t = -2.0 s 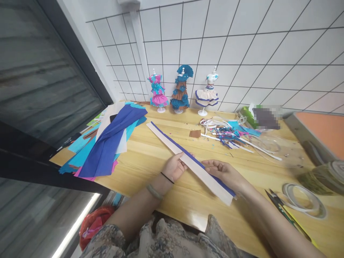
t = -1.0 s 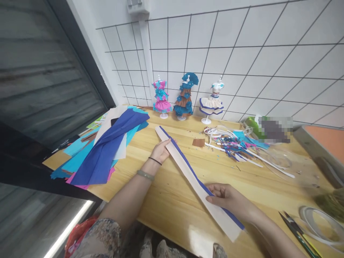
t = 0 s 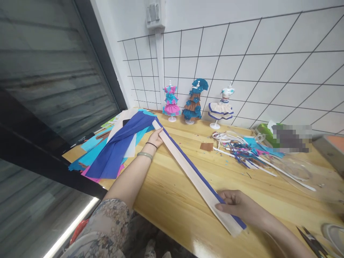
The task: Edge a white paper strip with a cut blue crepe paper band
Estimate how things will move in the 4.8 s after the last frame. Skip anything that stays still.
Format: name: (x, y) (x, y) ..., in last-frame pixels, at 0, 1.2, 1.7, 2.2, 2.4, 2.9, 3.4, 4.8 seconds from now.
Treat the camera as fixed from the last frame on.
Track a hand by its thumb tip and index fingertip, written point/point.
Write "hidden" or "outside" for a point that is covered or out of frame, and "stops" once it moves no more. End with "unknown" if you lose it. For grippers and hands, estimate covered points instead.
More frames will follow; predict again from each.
white paper strip with blue edge: (188, 168) (193, 161) (196, 159) (194, 159) (197, 160) (196, 163) (196, 167) (196, 167)
yellow and black thread snips: (315, 244) (315, 244) (315, 244) (315, 244) (315, 244) outside (296, 253) outside
roll of white double-sided tape: (334, 237) (334, 237) (334, 237) (334, 237) (334, 237) (334, 237) (280, 224) (310, 243)
left hand: (164, 129)/(163, 128) (168, 126)/(165, 127) (208, 173)/(214, 177) (209, 174)/(208, 166) (212, 178)/(212, 171) (215, 184)/(219, 181) (234, 225)/(235, 209) (276, 211)/(273, 207)
right hand: (216, 205)/(221, 209) (215, 183)/(214, 189) (218, 188)/(215, 186) (229, 177)/(227, 178) (233, 179)/(230, 175) outside (306, 256)/(293, 243) outside/(313, 256)

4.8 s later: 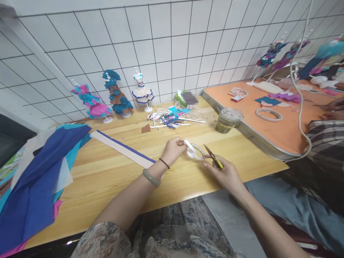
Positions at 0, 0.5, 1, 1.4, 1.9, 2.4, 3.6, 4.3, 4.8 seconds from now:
white paper strip with blue edge: (128, 152) (128, 152) (128, 152) (128, 152) (128, 152) (128, 152) (128, 152) (122, 157) (112, 158)
yellow and black thread snips: (214, 158) (206, 158) (205, 156) (210, 144) (199, 135) (187, 133) (208, 151) (163, 158) (158, 152)
roll of white double-sided tape: (196, 152) (204, 147) (215, 138) stops
curled narrow white tape strip: (189, 147) (190, 144) (177, 139) (149, 134) (145, 132) (136, 137) (157, 119) hidden hidden
left hand: (188, 146)/(187, 145) (190, 147)/(174, 131) (164, 130)/(166, 127) (136, 127)/(144, 129) (136, 125)/(144, 128) (133, 124)/(141, 128) (151, 122)/(154, 113) (130, 170)/(131, 164) (141, 166)/(154, 172)
right hand: (205, 163)/(205, 157) (204, 161)/(200, 160) (215, 158)/(208, 154) (213, 146)/(212, 144) (197, 137)/(201, 135) (184, 135)/(192, 133) (209, 154)/(204, 152) (160, 169)/(166, 169) (155, 165)/(168, 162)

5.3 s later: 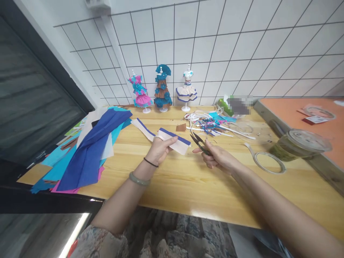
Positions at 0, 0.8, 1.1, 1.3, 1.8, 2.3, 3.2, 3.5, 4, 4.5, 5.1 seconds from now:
yellow and black thread snips: (201, 144) (194, 151) (193, 152) (193, 153) (192, 154) (192, 154) (192, 153) (191, 154) (192, 153) (192, 154) (194, 150)
left hand: (179, 139)/(175, 135) (175, 140)/(171, 134) (176, 141)/(173, 135) (177, 141)/(173, 136) (178, 143)/(174, 137) (178, 143)/(174, 137) (178, 143)/(175, 137) (179, 144)/(177, 138) (182, 146)/(178, 138) stops
right hand: (203, 142)/(196, 153) (194, 147)/(194, 156) (192, 149)/(193, 158) (192, 149)/(191, 158) (191, 149)/(190, 159) (191, 149)/(191, 160) (191, 149)/(192, 160) (191, 150)/(193, 160) (191, 150)/(197, 160) (191, 150)/(194, 160) (194, 146)/(198, 158)

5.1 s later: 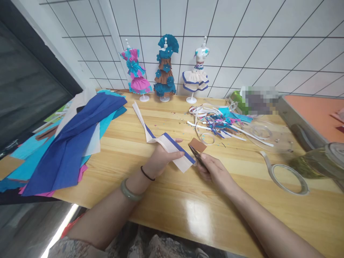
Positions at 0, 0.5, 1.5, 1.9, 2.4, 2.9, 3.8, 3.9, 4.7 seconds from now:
white paper strip with blue edge: (159, 140) (162, 145) (163, 143) (164, 143) (165, 143) (165, 143) stops
left hand: (186, 154)/(181, 141) (186, 152)/(184, 148) (186, 155)/(181, 141) (186, 156)/(183, 142) (187, 157)/(183, 143) (187, 156)/(183, 143) (187, 157)/(184, 142) (187, 157)/(183, 142) (190, 160)/(187, 144)
right hand: (200, 155)/(203, 169) (194, 166)/(199, 170) (196, 163)/(198, 171) stops

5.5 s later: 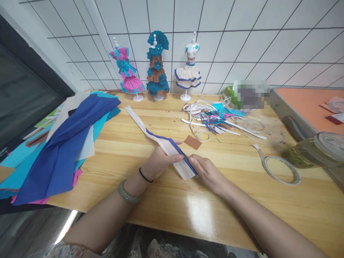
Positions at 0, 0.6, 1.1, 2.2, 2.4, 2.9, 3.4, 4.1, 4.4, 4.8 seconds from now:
white paper strip with blue edge: (162, 143) (162, 140) (162, 140) (161, 140) (161, 140) (168, 145) stops
yellow and black thread snips: (189, 160) (189, 160) (189, 160) (193, 161) (196, 157) (197, 151) (194, 155) (190, 161) stops
left hand: (184, 158)/(181, 143) (179, 150)/(177, 140) (179, 150)/(175, 137) (176, 147)/(170, 133) (176, 147)/(171, 134) (185, 158)/(182, 144) (183, 156)/(179, 142) (183, 155)/(179, 140) (185, 157)/(182, 141) (185, 158)/(183, 142)
right hand: (189, 158)/(193, 170) (190, 158)/(193, 170) (190, 159)/(194, 171) (194, 153)/(197, 173) (197, 148)/(191, 161) (189, 157)/(190, 163) unknown

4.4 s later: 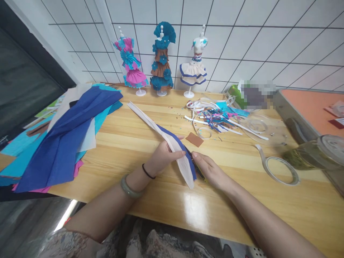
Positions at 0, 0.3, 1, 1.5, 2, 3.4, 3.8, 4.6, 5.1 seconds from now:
white paper strip with blue edge: (170, 140) (171, 140) (172, 141) (172, 140) (171, 140) (165, 135) (168, 139) (172, 141) (172, 142)
yellow and black thread snips: (193, 159) (193, 159) (192, 157) (192, 157) (192, 157) (205, 150) (198, 156) (191, 158) (189, 157)
left hand: (187, 153)/(184, 138) (188, 154)/(185, 138) (189, 155)/(185, 138) (188, 150)/(185, 140) (181, 146)/(177, 133) (178, 144)/(174, 129) (179, 146)/(176, 131) (184, 151)/(181, 135) (185, 152)/(182, 136)
right hand: (193, 153)/(193, 168) (192, 153)/(193, 168) (192, 153)/(192, 166) (193, 153)/(192, 166) (192, 154)/(195, 167) (207, 142)/(198, 153) (199, 147)/(195, 160) (191, 154)/(188, 166) (190, 154)/(186, 166)

